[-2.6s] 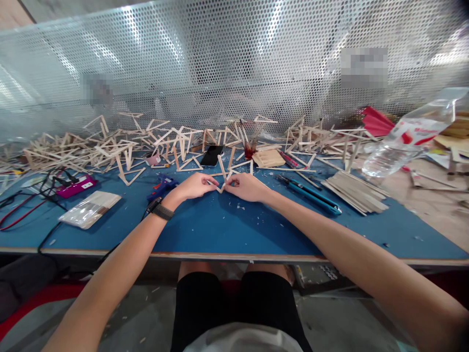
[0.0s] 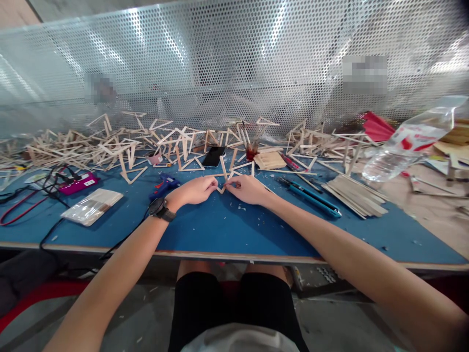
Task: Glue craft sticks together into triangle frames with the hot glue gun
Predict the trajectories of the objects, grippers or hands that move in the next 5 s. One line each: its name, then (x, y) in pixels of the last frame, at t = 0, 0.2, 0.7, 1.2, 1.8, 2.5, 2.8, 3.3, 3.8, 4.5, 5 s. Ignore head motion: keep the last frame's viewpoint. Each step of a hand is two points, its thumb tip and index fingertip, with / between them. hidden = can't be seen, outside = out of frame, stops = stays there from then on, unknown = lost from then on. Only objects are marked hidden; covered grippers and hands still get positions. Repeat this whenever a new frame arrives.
left hand: (216, 186)/(215, 191) (215, 183)/(214, 187) (218, 188)/(218, 190) (218, 179)/(217, 183) (218, 184)/(219, 184) (211, 186)/(213, 189) (214, 190)/(215, 190) (216, 173)/(215, 178) (216, 178)/(212, 176) (217, 188)/(222, 184) (218, 187)/(222, 188)

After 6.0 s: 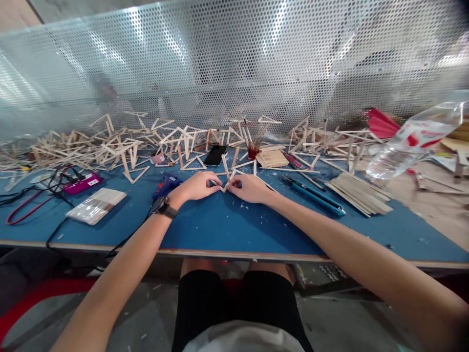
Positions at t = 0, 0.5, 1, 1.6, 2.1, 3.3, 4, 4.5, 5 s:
long loose craft stick: (270, 187) (270, 187) (278, 196) (273, 192) (233, 195) (196, 159) (202, 160) stops
left hand: (221, 187)/(223, 187) (221, 187)/(223, 187) (220, 183)/(224, 185) (217, 180)/(219, 183) (221, 182)/(221, 180) (210, 157)/(210, 170) (211, 159)/(211, 172) stops
right hand: (229, 187)/(230, 189) (228, 187)/(230, 189) (254, 166)/(256, 171) (256, 172)/(267, 180) (235, 172)/(241, 181) (231, 189)/(229, 190) (231, 190)/(225, 190) (231, 189)/(227, 188) (229, 192)/(222, 187)

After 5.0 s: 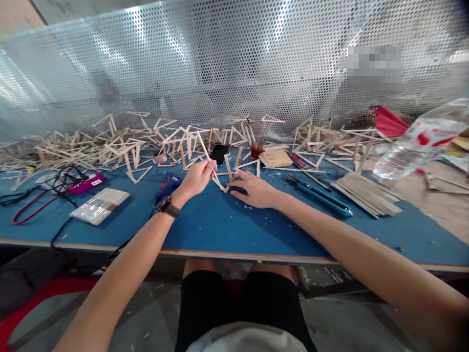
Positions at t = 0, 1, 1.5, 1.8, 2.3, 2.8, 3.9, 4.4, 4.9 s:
long loose craft stick: (209, 160) (209, 159) (210, 160) (210, 160) (211, 160) (208, 168) (214, 166) (212, 162) (248, 149)
left hand: (216, 160)/(215, 173) (215, 159)/(215, 171) (216, 160)/(216, 172) (216, 161)/(216, 173) (218, 164)/(215, 175) (213, 161)/(207, 178) (207, 150)/(211, 163) (228, 170)/(228, 177) (221, 187)/(225, 187)
right hand: (232, 192)/(225, 187) (233, 192)/(225, 188) (232, 192)/(225, 188) (232, 192)/(226, 188) (232, 192)/(225, 188) (232, 192)/(226, 188) (234, 174)/(238, 184) (233, 177)/(231, 178) (255, 164)/(251, 158)

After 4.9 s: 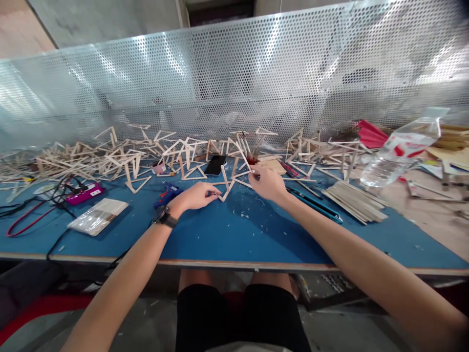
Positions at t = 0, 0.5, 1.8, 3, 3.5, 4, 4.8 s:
glued craft stick frame: (227, 187) (227, 188) (234, 180) stops
long loose craft stick: (244, 159) (247, 172) hidden hidden hidden hidden hidden
left hand: (219, 196)/(223, 196) (219, 196)/(223, 198) (231, 197)/(237, 200) (229, 196)/(232, 199) (230, 199)/(234, 195) (231, 201)/(235, 191) (226, 196)/(234, 198)
right hand: (250, 174)/(247, 168) (250, 183)/(248, 183) (239, 181)/(235, 174) (244, 185)/(241, 184) (250, 183)/(248, 187) (269, 178)/(267, 173) (240, 177)/(240, 178)

